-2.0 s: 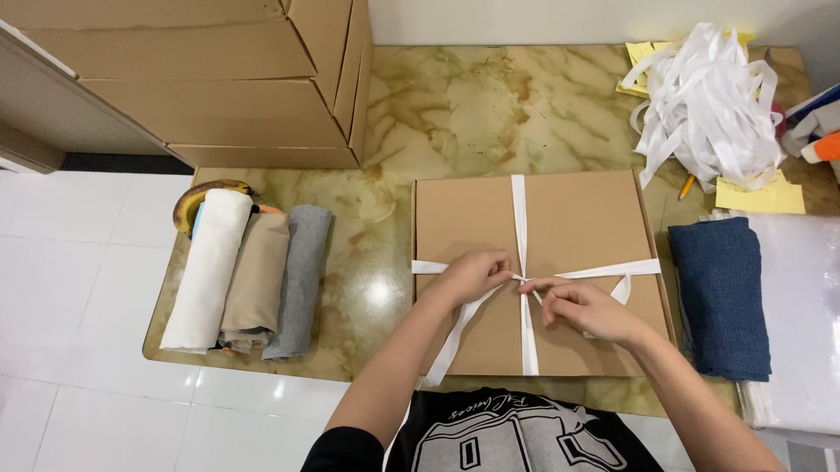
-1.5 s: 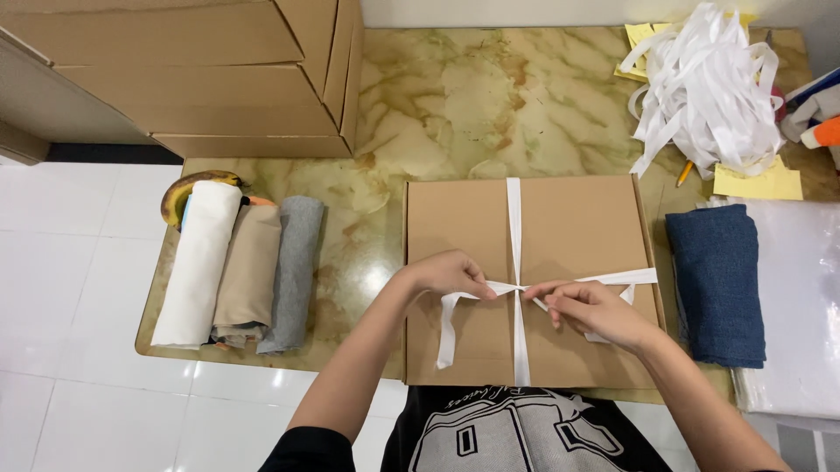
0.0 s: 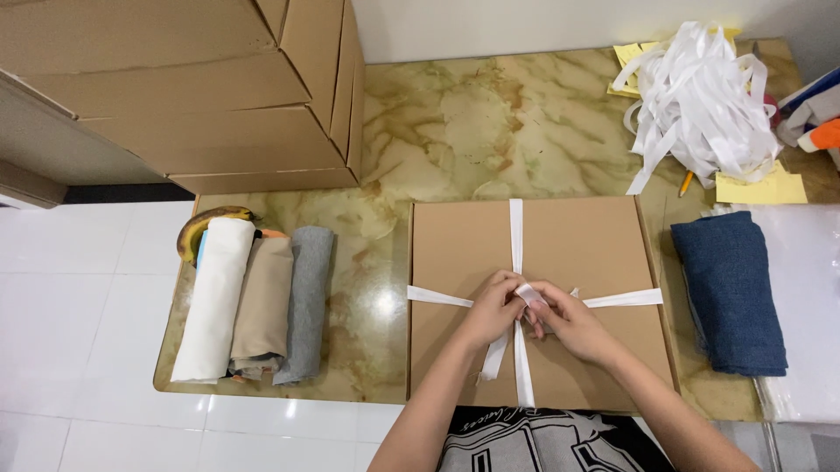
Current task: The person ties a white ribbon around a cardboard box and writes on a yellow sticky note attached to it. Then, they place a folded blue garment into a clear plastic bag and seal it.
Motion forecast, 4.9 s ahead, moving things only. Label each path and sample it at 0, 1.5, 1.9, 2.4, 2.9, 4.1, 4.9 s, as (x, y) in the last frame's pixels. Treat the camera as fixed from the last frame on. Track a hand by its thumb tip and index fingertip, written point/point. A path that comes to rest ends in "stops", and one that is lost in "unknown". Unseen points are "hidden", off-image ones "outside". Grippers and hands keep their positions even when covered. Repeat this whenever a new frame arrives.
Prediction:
left hand: (524, 298)/(530, 293) (532, 303)/(538, 300) (524, 312)/(538, 308) (521, 311)/(536, 300) (521, 312)/(537, 296) (498, 291)/(504, 278) (502, 301)/(498, 300)
right hand: (532, 304)/(513, 290) (537, 310)/(542, 289) (548, 304)/(552, 278) (538, 301)/(526, 289) (536, 299)/(528, 290) (549, 279)/(546, 276) (547, 310)/(548, 312)

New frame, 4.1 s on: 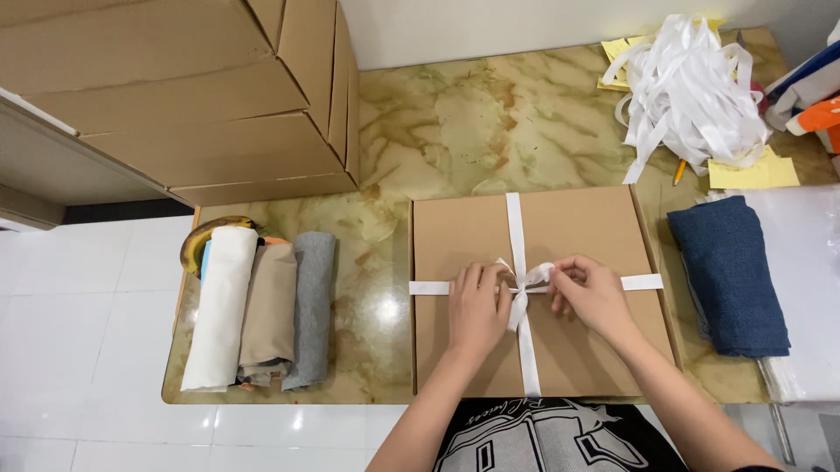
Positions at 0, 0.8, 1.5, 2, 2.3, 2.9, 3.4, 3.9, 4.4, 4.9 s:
white ribbon: (522, 287) (525, 291) (526, 294) (530, 294) (519, 295) (505, 295) (510, 292) (521, 289) stops
left hand: (502, 288)/(507, 275) (507, 299)/(502, 298) (528, 310)/(528, 281) (531, 309)/(533, 306) (485, 290)/(479, 288) (493, 307)/(490, 308) (482, 335)/(476, 333) (512, 298)/(515, 286) (516, 298)/(518, 293) (501, 294)/(497, 266)
right hand: (552, 274)/(548, 272) (551, 305)/(552, 307) (571, 321)/(568, 308) (559, 271)/(554, 252) (565, 273)/(561, 255) (513, 301)/(509, 298) (519, 295)/(514, 292) (552, 307)/(553, 294) (561, 326)/(560, 330) (577, 303)/(585, 298)

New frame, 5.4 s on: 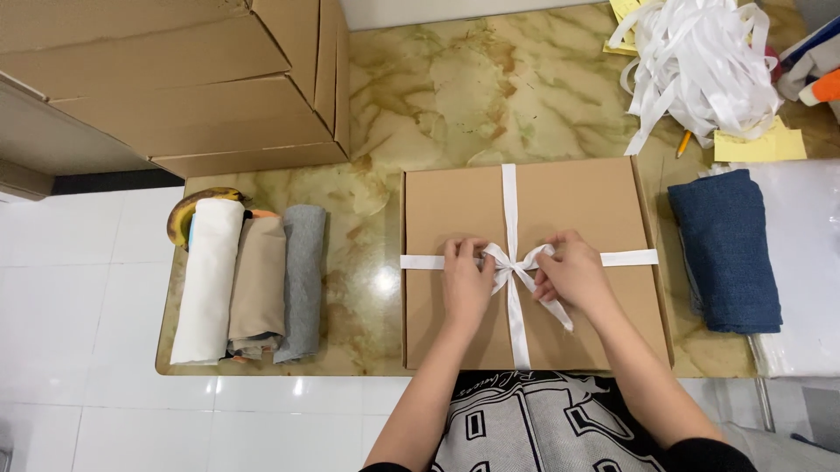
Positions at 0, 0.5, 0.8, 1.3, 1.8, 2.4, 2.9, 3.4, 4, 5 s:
white ribbon: (513, 265) (512, 265) (513, 260) (513, 262) (515, 263) (535, 257) stops
yellow sticky note: (757, 147) (757, 147) (757, 147) (757, 147) (757, 147) (757, 147) (757, 147) (757, 147) (748, 149) (716, 160)
left hand: (489, 259)/(484, 247) (486, 258)/(483, 254) (475, 258)/(474, 261) (470, 258)/(473, 258) (475, 262)/(474, 256) (638, 247)/(643, 237) (747, 189)/(750, 178) (726, 160)/(698, 150) (727, 157)/(713, 165) (683, 164)/(680, 158)
right hand: (521, 266)/(533, 251) (548, 248)/(554, 249) (567, 250)/(568, 250) (574, 254)/(574, 250) (551, 260)/(576, 237) (737, 241)/(732, 232) (805, 185)/(791, 179) (792, 147)/(789, 142) (776, 149)/(771, 157) (760, 162)/(735, 172)

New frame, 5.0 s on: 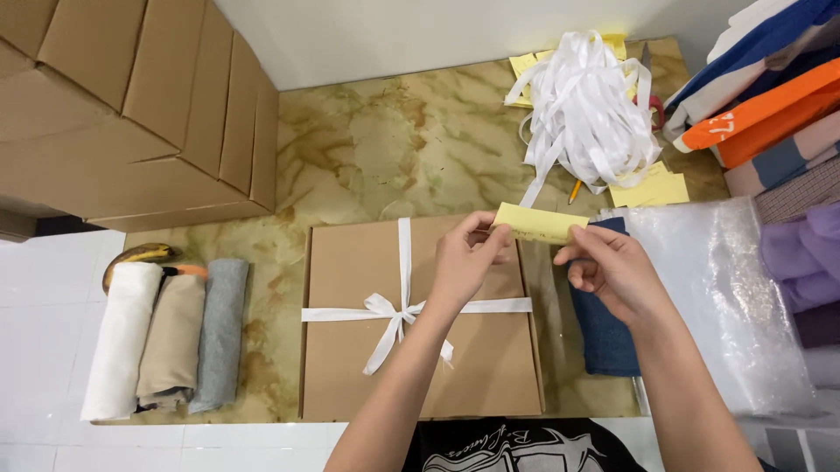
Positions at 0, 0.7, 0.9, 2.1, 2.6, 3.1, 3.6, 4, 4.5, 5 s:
yellow sticky note: (539, 224) (511, 243) (498, 228) (405, 225) (428, 214) (442, 243) (425, 282) (434, 280) (427, 281) (441, 276)
left hand: (505, 230)/(507, 223) (510, 259)/(489, 221) (501, 249)/(450, 196) (408, 257)/(406, 239) (402, 251)/(406, 251) (402, 267)/(402, 258) (383, 266)/(387, 246) (380, 266)/(379, 248) (404, 277)/(390, 246) (403, 274)/(391, 247)
right hand: (574, 226)/(562, 233) (548, 262)/(533, 260) (522, 258)/(510, 262) (419, 263)/(411, 258) (447, 241)/(440, 236) (454, 243)/(474, 208) (449, 273)/(448, 269) (462, 259)/(462, 260) (429, 269)/(433, 276) (456, 255)/(457, 260)

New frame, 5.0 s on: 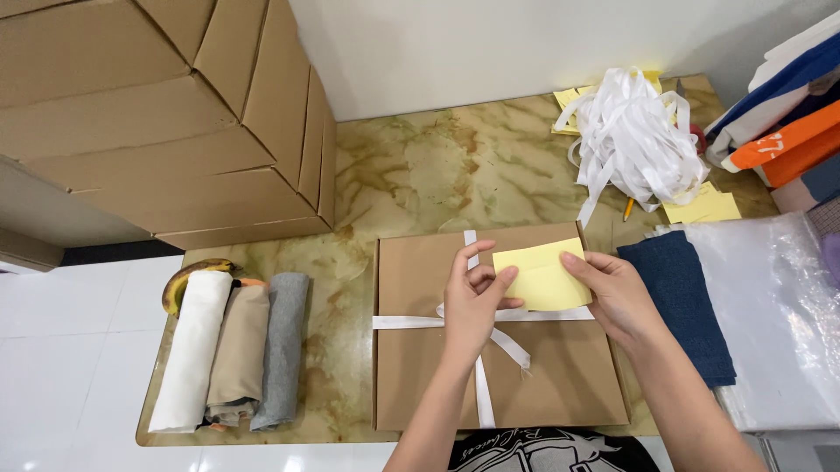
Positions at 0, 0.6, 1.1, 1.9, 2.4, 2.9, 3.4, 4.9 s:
yellow sticky note: (541, 275) (537, 266) (537, 260) (529, 254) stops
yellow pencil: (629, 206) (629, 206) (629, 206) (632, 194) (623, 227) (701, 230) (717, 283) (588, 209)
left hand: (511, 270)/(492, 247) (473, 286)/(467, 276) (551, 293)/(540, 275) (516, 270)/(500, 232) (509, 257)/(494, 235) (579, 282)/(590, 290) (491, 279)/(491, 268) (504, 251)/(479, 219)
right hand: (556, 254)/(552, 261) (551, 253)/(567, 253) (576, 231)/(593, 222) (622, 208)/(637, 215) (626, 254)/(642, 258) (618, 270)/(607, 265) (631, 298)/(630, 305) (529, 228)/(531, 225)

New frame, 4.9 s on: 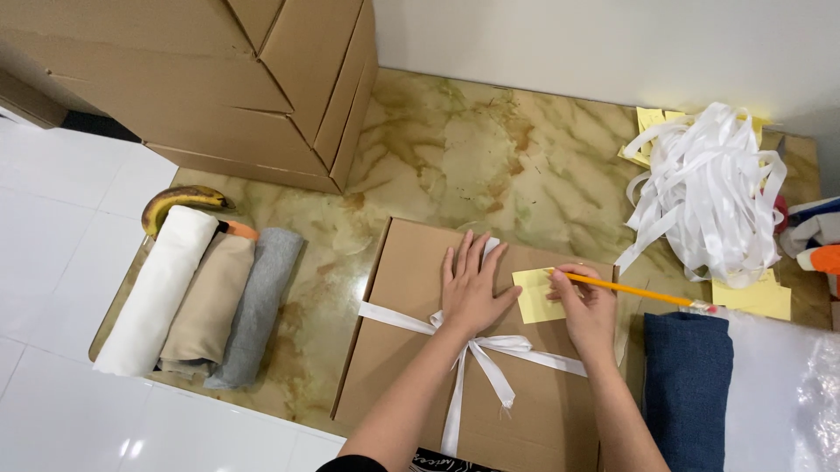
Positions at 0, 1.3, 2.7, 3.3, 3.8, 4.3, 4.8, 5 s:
yellow pencil: (635, 291) (591, 287) (590, 293) (595, 287) (598, 287) (605, 287) stops
left hand: (519, 291)/(504, 245) (523, 292)/(515, 271) stops
right hand: (555, 273)/(559, 270) (526, 282)/(528, 278) (532, 284)/(529, 276) (536, 282)/(533, 275) stops

